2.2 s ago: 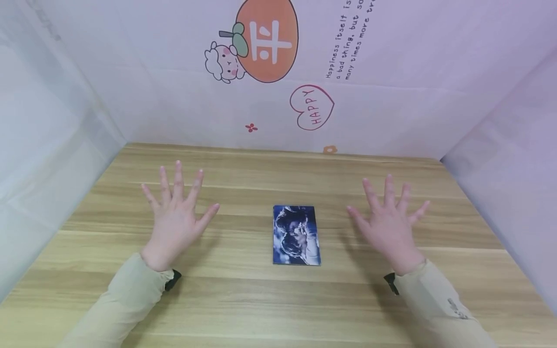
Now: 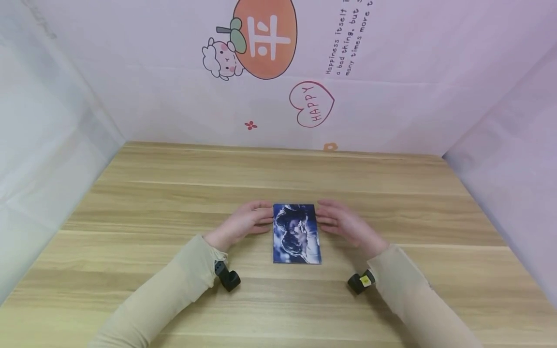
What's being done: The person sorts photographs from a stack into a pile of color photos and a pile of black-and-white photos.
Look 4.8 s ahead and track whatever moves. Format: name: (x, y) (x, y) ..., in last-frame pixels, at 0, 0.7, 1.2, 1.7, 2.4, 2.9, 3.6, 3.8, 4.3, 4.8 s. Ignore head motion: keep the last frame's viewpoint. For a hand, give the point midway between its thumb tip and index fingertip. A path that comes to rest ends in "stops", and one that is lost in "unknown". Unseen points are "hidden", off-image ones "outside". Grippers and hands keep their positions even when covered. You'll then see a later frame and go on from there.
blue-toned photo of a couple: (296, 233) (297, 232) (295, 225) (275, 215) (220, 208) (207, 215) (205, 219) stops
left hand: (278, 211) (281, 209) (281, 210) (259, 207) (204, 200) (194, 209) (196, 214) (196, 214) (195, 212) (203, 203)
right hand: (327, 206) (324, 206) (323, 206) (301, 204) (248, 196) (234, 204) (232, 208) (231, 208) (230, 207) (234, 198)

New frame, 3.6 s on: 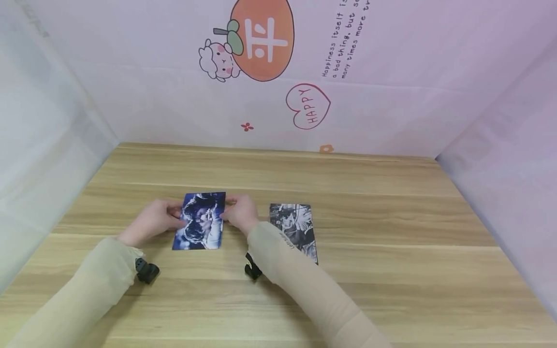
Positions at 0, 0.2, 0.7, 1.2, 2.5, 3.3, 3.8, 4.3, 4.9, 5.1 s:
left hand: (192, 216) (192, 216) (191, 214) (199, 205) (263, 212) (275, 221) (276, 224) stops
right hand: (228, 210) (228, 210) (226, 208) (230, 200) (294, 210) (320, 216) (321, 220) (317, 223) stops

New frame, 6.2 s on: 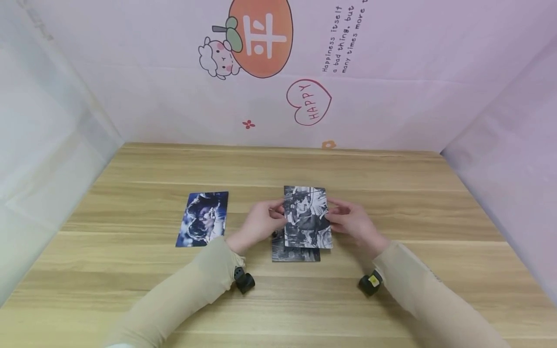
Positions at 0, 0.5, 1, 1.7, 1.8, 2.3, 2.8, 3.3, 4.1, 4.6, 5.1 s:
high-contrast black-and-white photo: (307, 217) (327, 213) (345, 215) (358, 219) (358, 219) (357, 217) (357, 218) (362, 219) stops
left hand: (291, 211) (311, 209) (330, 211) (342, 214) (342, 215) (340, 217) (340, 217) (341, 212) (314, 203) (293, 206) (280, 211)
right hand: (333, 208) (353, 204) (369, 208) (377, 212) (377, 212) (376, 213) (376, 214) (373, 206) (341, 207) (326, 212) (319, 219)

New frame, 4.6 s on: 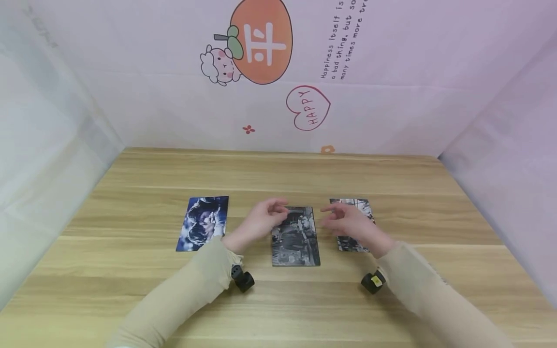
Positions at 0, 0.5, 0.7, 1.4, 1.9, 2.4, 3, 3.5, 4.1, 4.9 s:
gray black-and-white scene photo: (295, 236) (295, 236) (295, 236) (295, 236) (295, 236) (296, 233) (303, 223) (320, 219) (340, 221) (357, 224)
left hand: (293, 209) (280, 214) (277, 218) (280, 228) (280, 225) (281, 222) (286, 214) (304, 211) (324, 213) (341, 215)
right hand: (326, 216) (319, 222) (318, 223) (318, 225) (318, 225) (319, 222) (328, 211) (345, 209) (364, 210) (379, 213)

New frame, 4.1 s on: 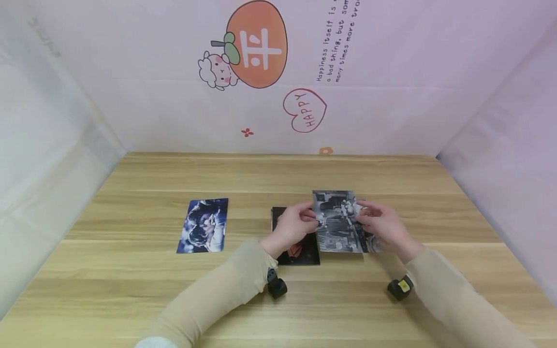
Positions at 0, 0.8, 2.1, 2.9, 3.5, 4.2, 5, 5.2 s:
gray black-and-white scene photo: (337, 220) (354, 223) stops
left hand: (322, 213) (339, 215) (341, 221) (340, 218) (336, 213) (308, 213) (281, 222) (279, 225)
right hand: (362, 209) (376, 212) (374, 217) (375, 214) (360, 212) (336, 217) (323, 227) (322, 229)

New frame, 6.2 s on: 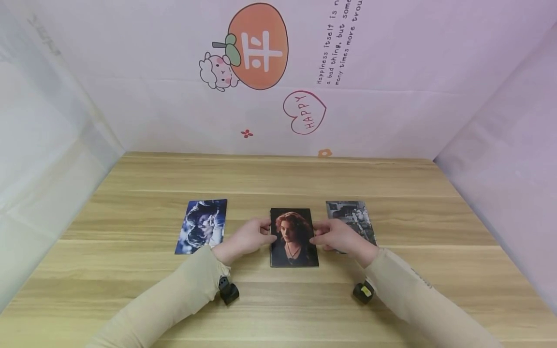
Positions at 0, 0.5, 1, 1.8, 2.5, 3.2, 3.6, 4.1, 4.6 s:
color portrait photo of a red-haired person: (292, 236) (291, 228) (289, 222) (271, 217) (248, 215) (215, 219) (207, 223) stops
left hand: (281, 232) (277, 223) (272, 217) (252, 212) (227, 210) (196, 215) (186, 219) (191, 222) (191, 224)
right hand: (316, 233) (318, 224) (315, 217) (297, 212) (274, 207) (238, 210) (228, 214) stops

